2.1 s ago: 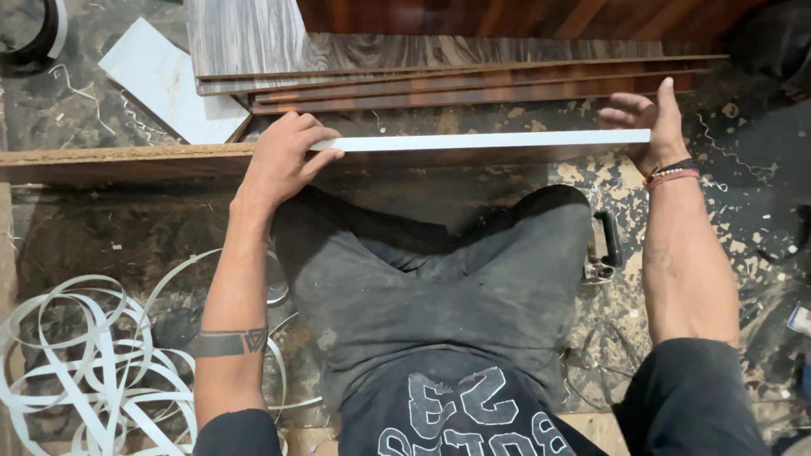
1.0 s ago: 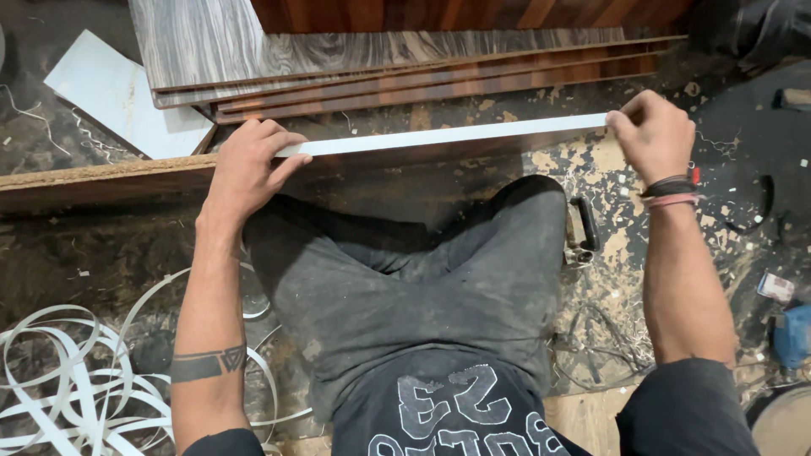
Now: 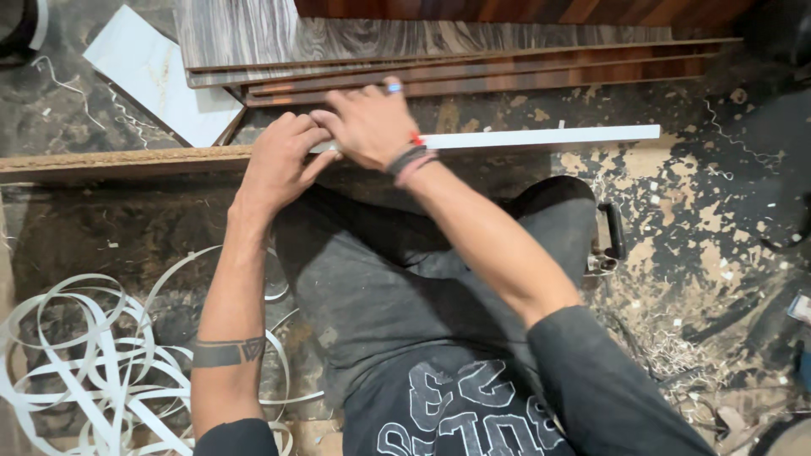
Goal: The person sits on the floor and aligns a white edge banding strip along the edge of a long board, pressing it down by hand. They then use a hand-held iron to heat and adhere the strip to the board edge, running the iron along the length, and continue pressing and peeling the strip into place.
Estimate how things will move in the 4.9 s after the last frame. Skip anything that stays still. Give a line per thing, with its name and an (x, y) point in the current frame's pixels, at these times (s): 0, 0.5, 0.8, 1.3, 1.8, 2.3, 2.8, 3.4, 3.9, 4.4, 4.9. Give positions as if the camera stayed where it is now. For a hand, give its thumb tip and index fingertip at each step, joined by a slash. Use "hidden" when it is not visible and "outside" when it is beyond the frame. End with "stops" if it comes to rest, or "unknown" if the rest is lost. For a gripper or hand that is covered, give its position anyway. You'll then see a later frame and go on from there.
long dark laminated board: (348, 171) (357, 163) (359, 161) (354, 160) (492, 157) (502, 157) (503, 162) (542, 160) (549, 162) stops
white edge banding strip: (431, 141) (396, 142) (399, 139) (365, 138) (483, 141) (493, 142) (498, 145) (550, 140) stops
metal iron with black handle: (607, 237) (607, 237) (607, 237) (607, 237) (607, 237) (607, 237) (607, 237) (607, 237) (607, 232) (772, 203) (750, 136)
left hand: (337, 157)/(330, 138) (337, 156)/(332, 140) (338, 153)/(331, 138) (340, 150)/(331, 128) (208, 150)/(208, 140) (216, 163)/(214, 146) (201, 148)/(204, 136) (527, 155)/(539, 141) (524, 161)/(528, 152) stops
right hand: (328, 122)/(330, 115) (616, 85)/(600, 100) (597, 84)/(608, 91) (411, 149)/(419, 125) (677, 138)/(683, 130) (625, 147)/(641, 131) (606, 151)/(610, 141) (619, 147)/(677, 108) (599, 210)/(602, 206) outside (789, 92)/(799, 91)

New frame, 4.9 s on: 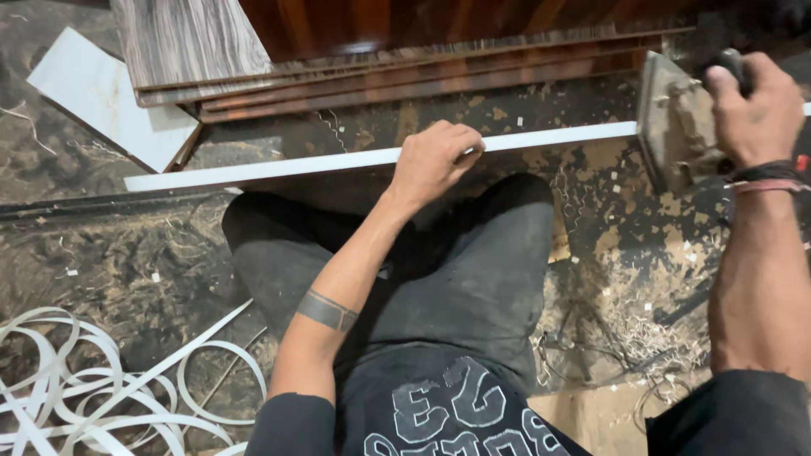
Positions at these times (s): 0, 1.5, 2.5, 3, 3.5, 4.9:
long dark laminated board: (501, 160) (472, 163) (483, 159) (549, 149) (472, 158) (503, 151)
white edge banding strip: (501, 142) (475, 142) (484, 139) (546, 131) (471, 139) (495, 134)
metal iron with black handle: (687, 120) (533, 135) (658, 113) (435, 139) (610, 113) (375, 147)
left hand: (476, 155)/(475, 150) (457, 152)/(453, 145) (442, 153)/(438, 146) (393, 156)/(385, 150) (394, 155)/(385, 146) (338, 160)/(327, 146)
right hand: (722, 76)/(733, 75) (540, 105)/(553, 87) (692, 79)/(696, 82) (443, 106)/(454, 86) (640, 84)/(652, 76) (389, 123)/(399, 96)

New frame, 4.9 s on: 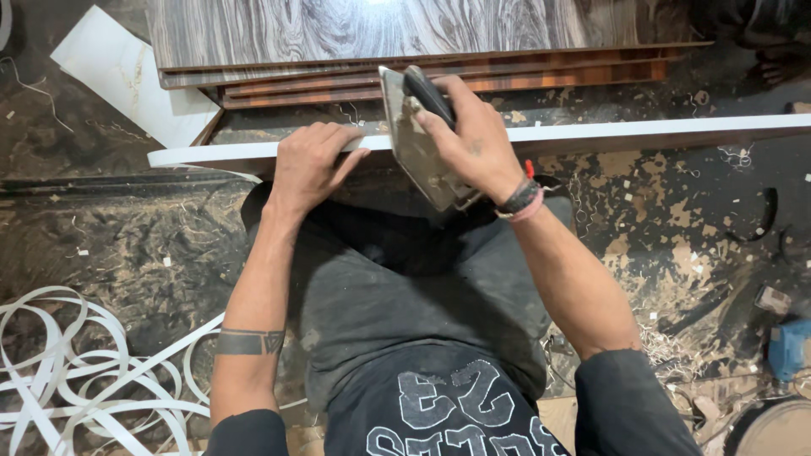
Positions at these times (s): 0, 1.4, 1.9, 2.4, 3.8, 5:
long dark laminated board: (532, 151) (535, 153) (453, 158) (432, 162) stops
white edge banding strip: (526, 133) (531, 134) (443, 135) (417, 135) stops
metal iron with black handle: (421, 137) (424, 135) (289, 133) (223, 147) (208, 155) (220, 143)
left hand: (366, 151)/(356, 136) (338, 153)/(327, 137) (221, 155)/(207, 141) (182, 154)/(171, 142) (195, 139)/(196, 137) (180, 146)/(188, 132)
right hand: (423, 116)/(434, 89) (431, 102)/(439, 78) (275, 98)/(286, 75) (194, 98)/(208, 80) (171, 97)/(202, 95) (198, 103)/(208, 76)

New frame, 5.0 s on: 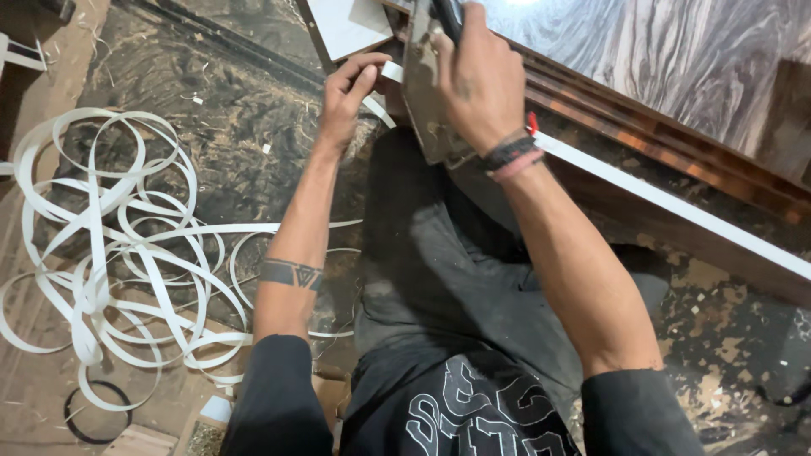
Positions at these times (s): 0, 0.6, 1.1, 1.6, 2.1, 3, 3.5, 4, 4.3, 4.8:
long dark laminated board: (602, 200) (620, 210) (700, 240) (675, 234) (630, 217) (597, 197) (604, 200) (640, 230) (634, 226) (615, 221)
white edge banding strip: (602, 171) (629, 188) (708, 224) (678, 217) (641, 201) (600, 172) (608, 178) (654, 214) (647, 212) (627, 205)
metal iron with black handle: (431, 82) (756, 226) (640, 180) (621, 176) outside (412, 80) (466, 98) (774, 242) outside (731, 343)
left hand: (380, 63)/(392, 53) (381, 68)/(386, 58) (383, 66)/(387, 58) (375, 68)/(380, 62) (368, 67)/(377, 60) (349, 47)/(392, 36) (380, 62)/(396, 59) (368, 63)/(379, 63) (363, 61)/(374, 65) (364, 65)/(374, 75)
right hand: (440, 37)/(462, 17) (809, 221)/outside (660, 154)/(674, 134) (629, 156)/(654, 130) outside (406, 33)/(428, 12) (470, 62)/(492, 38) outside outside (744, 346)/(751, 345)

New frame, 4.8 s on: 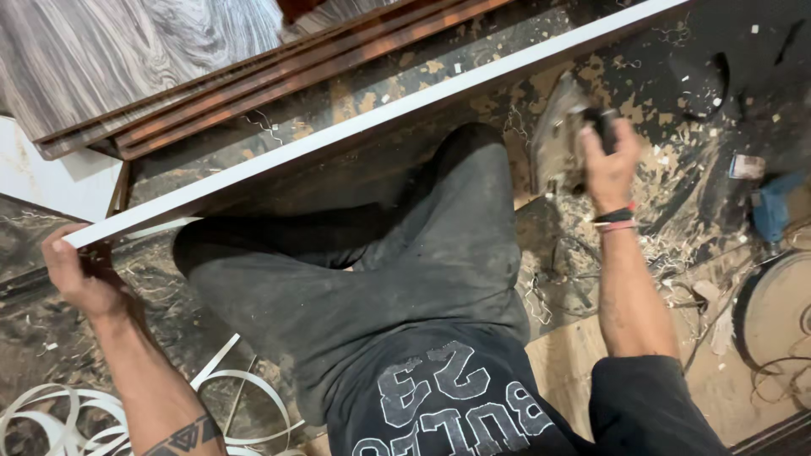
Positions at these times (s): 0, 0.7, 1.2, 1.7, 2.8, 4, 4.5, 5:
long dark laminated board: (412, 125) (437, 122) (412, 121) (351, 141) (390, 125) (428, 105) (397, 127) (430, 111)
white edge banding strip: (405, 105) (432, 102) (404, 107) (340, 127) (383, 112) (409, 93) (387, 117) (420, 100)
metal iron with black handle: (568, 137) (511, 180) stops
left hand: (51, 239)/(78, 231) (52, 244)/(80, 230) (53, 238)/(81, 220) (47, 179)/(37, 169) (121, 176)/(119, 170) (408, 114)/(369, 44) (193, 215)/(136, 180) (188, 213)/(133, 179)
right hand: (584, 126)/(592, 119) outside (230, 151)/(210, 98) (344, 108)/(322, 72) (414, 65)/(415, 54) outside/(493, 23) (479, 48)/(469, 2) (341, 137)/(309, 101)

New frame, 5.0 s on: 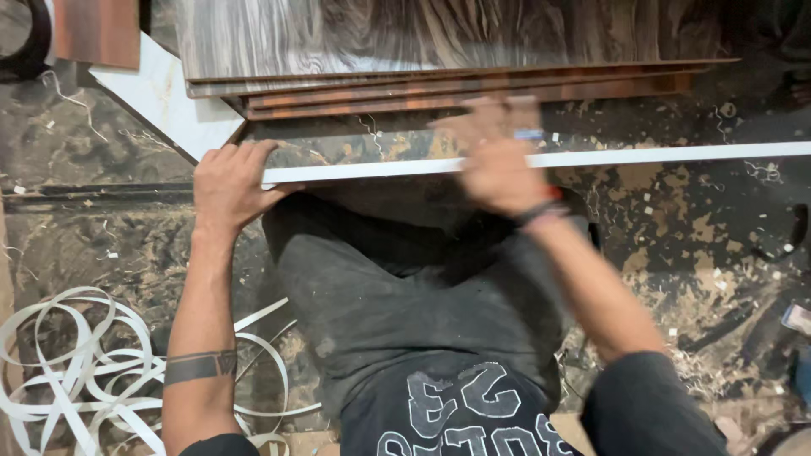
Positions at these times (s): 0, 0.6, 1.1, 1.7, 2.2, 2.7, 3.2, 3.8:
long dark laminated board: (545, 171) (493, 173) (510, 168) (511, 165) (516, 170) (508, 172) (476, 172) (476, 174)
white edge banding strip: (545, 160) (486, 160) (509, 157) (510, 153) (514, 158) (507, 160) (460, 158) (472, 157)
left hand: (302, 186)/(273, 143) (303, 185)/(277, 148) (282, 152)/(262, 111) (464, 131)/(449, 88) (286, 139)/(273, 125) (271, 136)/(272, 132) (448, 134)/(430, 102) (265, 161)/(251, 131)
right hand: (460, 167)/(445, 128) (470, 126)/(470, 106) (581, 100)/(592, 114) (674, 107)/(666, 126) (381, 140)/(385, 117) (602, 103)/(612, 123) (454, 156)/(446, 129) (487, 169)/(485, 124)

